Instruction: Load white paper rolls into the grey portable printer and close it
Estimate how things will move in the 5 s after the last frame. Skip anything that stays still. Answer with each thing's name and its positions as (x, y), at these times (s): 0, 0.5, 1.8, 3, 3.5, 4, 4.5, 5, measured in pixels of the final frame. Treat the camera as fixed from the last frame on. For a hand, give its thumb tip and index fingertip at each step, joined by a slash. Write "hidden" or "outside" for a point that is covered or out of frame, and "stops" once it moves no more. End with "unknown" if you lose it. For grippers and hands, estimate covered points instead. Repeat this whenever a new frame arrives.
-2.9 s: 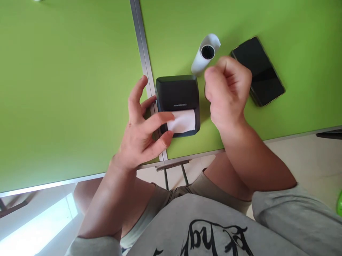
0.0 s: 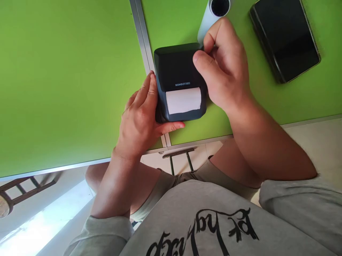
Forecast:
white paper roll with narrow core: (183, 100) (183, 100) (183, 100) (179, 76) (217, 36) outside outside outside
left hand: (183, 136)/(162, 70) (183, 134)/(163, 73) (192, 131)/(161, 61) (191, 128)/(163, 64) (189, 130)/(161, 62) stops
right hand: (193, 56)/(211, 59) (189, 62)/(210, 57) (209, 29)/(213, 43) (190, 76)/(169, 55) unknown

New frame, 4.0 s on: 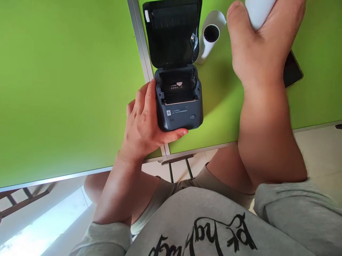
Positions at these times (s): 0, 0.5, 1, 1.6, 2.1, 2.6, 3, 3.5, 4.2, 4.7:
white paper roll with narrow core: (260, 11) (242, 19) (239, 24) (234, 29) stops
white paper roll with wide black core: (209, 39) (209, 39) (209, 39) (209, 39) (204, 45) (196, 55) (186, 67) (197, 37) (208, 40) hidden
right hand: (235, 9)/(246, 14) (224, 17)/(234, 6) unknown

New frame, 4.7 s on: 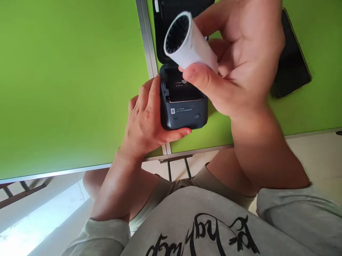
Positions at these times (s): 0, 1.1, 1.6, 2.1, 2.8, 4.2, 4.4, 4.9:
white paper roll with wide black core: hidden (179, 96) (185, 96) (186, 98) (188, 108) stops
left hand: (192, 139)/(168, 74) (190, 139)/(179, 97) (188, 137)/(178, 102) (189, 136)/(178, 106) (192, 141)/(178, 86) (193, 144)/(178, 86) (191, 143)/(177, 88) (197, 137)/(169, 74)

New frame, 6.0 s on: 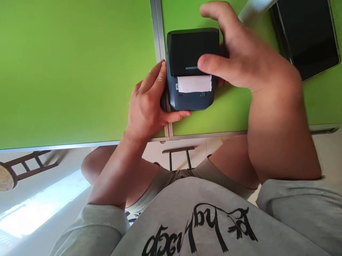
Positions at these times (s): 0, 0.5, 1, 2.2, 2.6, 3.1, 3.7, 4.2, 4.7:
grey portable printer: (191, 70) (189, 65) (190, 63) (191, 55) (191, 54) (191, 52) (189, 54) stops
white paper roll with narrow core: (255, 9) (255, 9) (255, 9) (255, 9) (255, 9) (255, 9) (255, 9) outside outside
white paper roll with wide black core: (194, 84) (194, 84) (192, 62) outside (264, 15) (237, 31) (234, 36) stops
left hand: (190, 121)/(173, 59) (190, 115)/(170, 60) (189, 91)/(172, 51) (149, 60)/(174, 39) (149, 61)/(175, 40) (147, 58)/(174, 40) (154, 61)/(173, 40) stops
right hand: (190, 66)/(197, 11) (194, 77)/(193, 14) unknown

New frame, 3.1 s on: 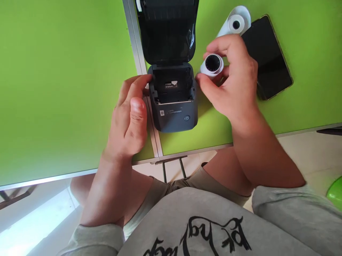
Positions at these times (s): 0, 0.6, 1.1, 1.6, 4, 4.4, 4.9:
grey portable printer: (173, 94) (171, 95) (173, 96) (172, 96) (174, 123) stops
white paper roll with narrow core: (233, 26) (233, 26) (230, 48) (231, 34) hidden (116, 99) (176, 65)
left hand: (132, 105)/(157, 76) (138, 105)/(157, 77) stops
right hand: (199, 75)/(207, 57) (223, 60)/outside (211, 62)/(218, 39) (223, 54)/(240, 17) unknown

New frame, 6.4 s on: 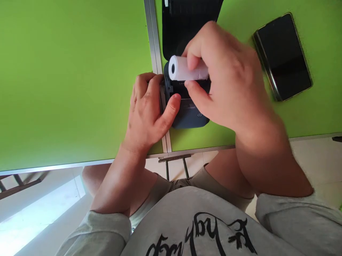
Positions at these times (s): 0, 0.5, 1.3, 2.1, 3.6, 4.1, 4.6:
white paper roll with narrow core: (188, 69) (183, 83) (185, 87) (195, 64) (188, 94) (191, 96) (192, 109)
left hand: (182, 100)/(172, 82) (183, 99)/(172, 82) (172, 95)/(174, 81) (165, 93)/(172, 69) (188, 111)/(171, 69) (191, 124)/(168, 57) (191, 119)/(167, 60)
right hand: (201, 76)/(184, 68) (200, 75)/(186, 68) (195, 76)/(180, 80) (201, 65)/(176, 48) (190, 65)/(184, 77) unknown

